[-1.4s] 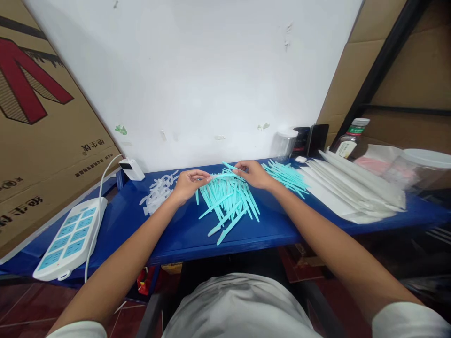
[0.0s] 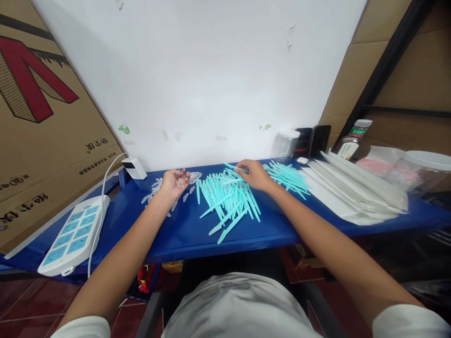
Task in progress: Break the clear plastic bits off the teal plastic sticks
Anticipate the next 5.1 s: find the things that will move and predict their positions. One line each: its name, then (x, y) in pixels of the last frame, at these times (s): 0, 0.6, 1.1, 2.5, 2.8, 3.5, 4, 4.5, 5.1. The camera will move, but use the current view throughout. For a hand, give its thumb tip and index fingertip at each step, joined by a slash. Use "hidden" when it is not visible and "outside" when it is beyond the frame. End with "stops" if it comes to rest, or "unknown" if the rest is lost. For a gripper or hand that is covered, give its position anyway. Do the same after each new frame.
teal plastic stick: (234, 168) (232, 171) (232, 171) (226, 181) (223, 184) (224, 186) (227, 186) (233, 184) (236, 179)
left hand: (183, 174)/(184, 169) (189, 169)/(194, 170) (194, 177)/(195, 171) (217, 189)/(210, 189) (213, 187)/(212, 186) (210, 185)/(209, 182) (210, 185)/(209, 182) (219, 188)/(213, 190) (216, 179)/(214, 177)
right hand: (236, 170)/(236, 173) (235, 172)/(235, 175) (235, 173)/(235, 176) (228, 183)/(228, 182) (228, 183)/(229, 185) (229, 185)/(229, 188) (227, 185)/(227, 187) (230, 186)/(231, 188) (234, 170)/(232, 188)

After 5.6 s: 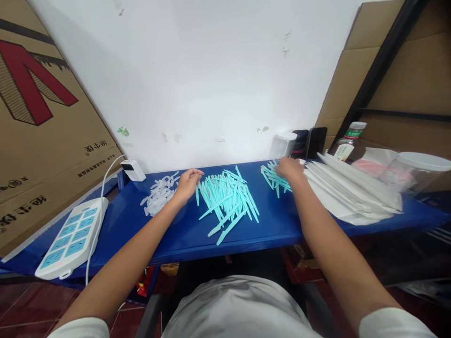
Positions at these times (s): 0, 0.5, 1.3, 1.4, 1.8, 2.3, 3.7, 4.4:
bunch of teal plastic sticks: hidden hidden (243, 186) (244, 185) (248, 178) (257, 150) (257, 161) (245, 164)
left hand: (201, 177)/(203, 175) (201, 178)/(201, 179) (236, 227)/(218, 217) (231, 218)/(216, 214) (229, 212)/(216, 211) (231, 212)/(217, 211) (219, 192)/(218, 194) (202, 170)/(202, 182)
right hand: (275, 166)/(281, 165) (230, 206)/(251, 202) (237, 190)/(248, 197) (240, 189)/(248, 196) (245, 182)/(249, 185) (255, 153)/(256, 155) (250, 158)/(251, 165) (241, 164)/(241, 170)

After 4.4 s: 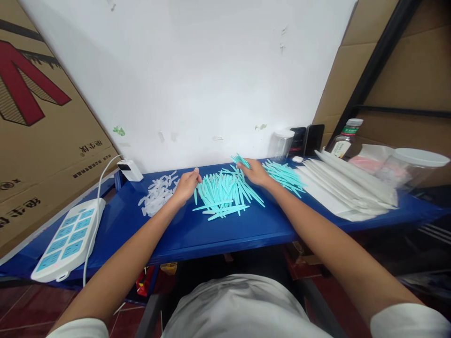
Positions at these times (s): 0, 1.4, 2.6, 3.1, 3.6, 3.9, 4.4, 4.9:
bunch of teal plastic sticks: (242, 162) (235, 167) (232, 176) (232, 174) (229, 175) (235, 170) (234, 170) (230, 176)
clear plastic bit: (197, 171) (208, 179) (213, 182) (212, 180) (213, 179) hidden hidden hidden
left hand: (199, 170)/(199, 181) (210, 180)/(209, 180) (215, 182)/(213, 183) (213, 179)/(210, 180) (216, 179)/(214, 182) (203, 186)/(208, 173) (213, 183)/(212, 176) (218, 192)/(221, 174)
right hand: (238, 163)/(239, 169) (231, 172)/(234, 176) (229, 188)/(234, 190) (228, 185)/(233, 187) (224, 188)/(231, 190) (228, 177)/(234, 181) (228, 175)/(233, 179) (225, 184)/(230, 186)

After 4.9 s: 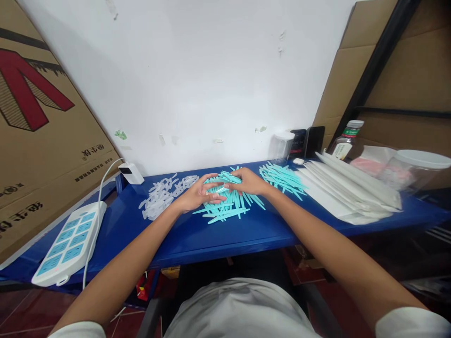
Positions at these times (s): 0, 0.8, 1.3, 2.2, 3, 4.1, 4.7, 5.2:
bunch of teal plastic sticks: (230, 178) (228, 181) (233, 171) (229, 175) (226, 179) (237, 167) (233, 174) (235, 173)
left hand: (218, 195)/(221, 176) (220, 192)/(220, 177) (213, 178)/(214, 187) (218, 184)/(216, 195) (216, 181)/(214, 186) (205, 172)/(206, 179) (207, 174)/(211, 179) (201, 188)/(207, 176)
right hand: (225, 187)/(230, 188) (223, 191)/(228, 193) (225, 178)/(230, 180) (221, 183)/(227, 185) (218, 188)/(225, 189) (228, 171)/(230, 175) (225, 182)/(230, 187) unknown

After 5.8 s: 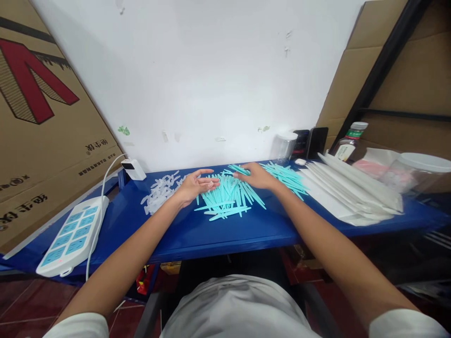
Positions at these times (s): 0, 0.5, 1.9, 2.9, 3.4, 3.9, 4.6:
bunch of teal plastic sticks: (239, 170) (237, 169) (234, 174) (233, 177) (231, 176) (236, 172) (285, 151)
left hand: (214, 184)/(213, 172) (217, 183)/(213, 178) (216, 179)/(216, 178) (221, 186)/(218, 184) (222, 185)/(218, 183) (217, 181)/(215, 181) (193, 184)/(184, 187)
right hand: (234, 173)/(242, 178) (232, 172)/(235, 180) (228, 180)/(230, 188) (227, 186)/(225, 180) (225, 184)/(224, 176) (229, 178)/(238, 187) (281, 154)/(284, 157)

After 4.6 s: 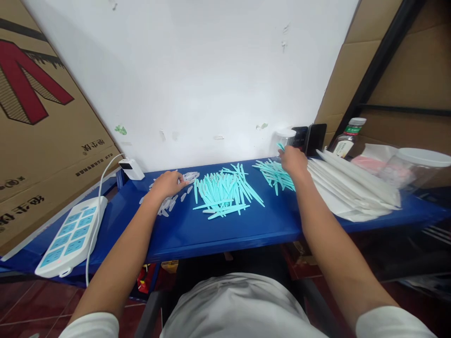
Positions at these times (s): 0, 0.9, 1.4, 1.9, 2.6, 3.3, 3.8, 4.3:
bunch of teal plastic sticks: (283, 148) (239, 169) (236, 171) (233, 174) (233, 174) (230, 174) (234, 170) (232, 174)
left hand: (191, 184)/(183, 186) (192, 190)/(189, 188) (208, 175)/(206, 175) (211, 175)/(208, 179) (211, 174)/(209, 179) (212, 174)/(212, 177) (194, 192)/(187, 192) (208, 176)/(207, 177)
right hand: (279, 151)/(282, 155) (233, 175)/(238, 180) (229, 175)/(237, 177) (225, 180)/(238, 180) (226, 180)/(239, 179) (223, 179)/(233, 178) (232, 174)/(235, 175) (225, 179)/(234, 184)

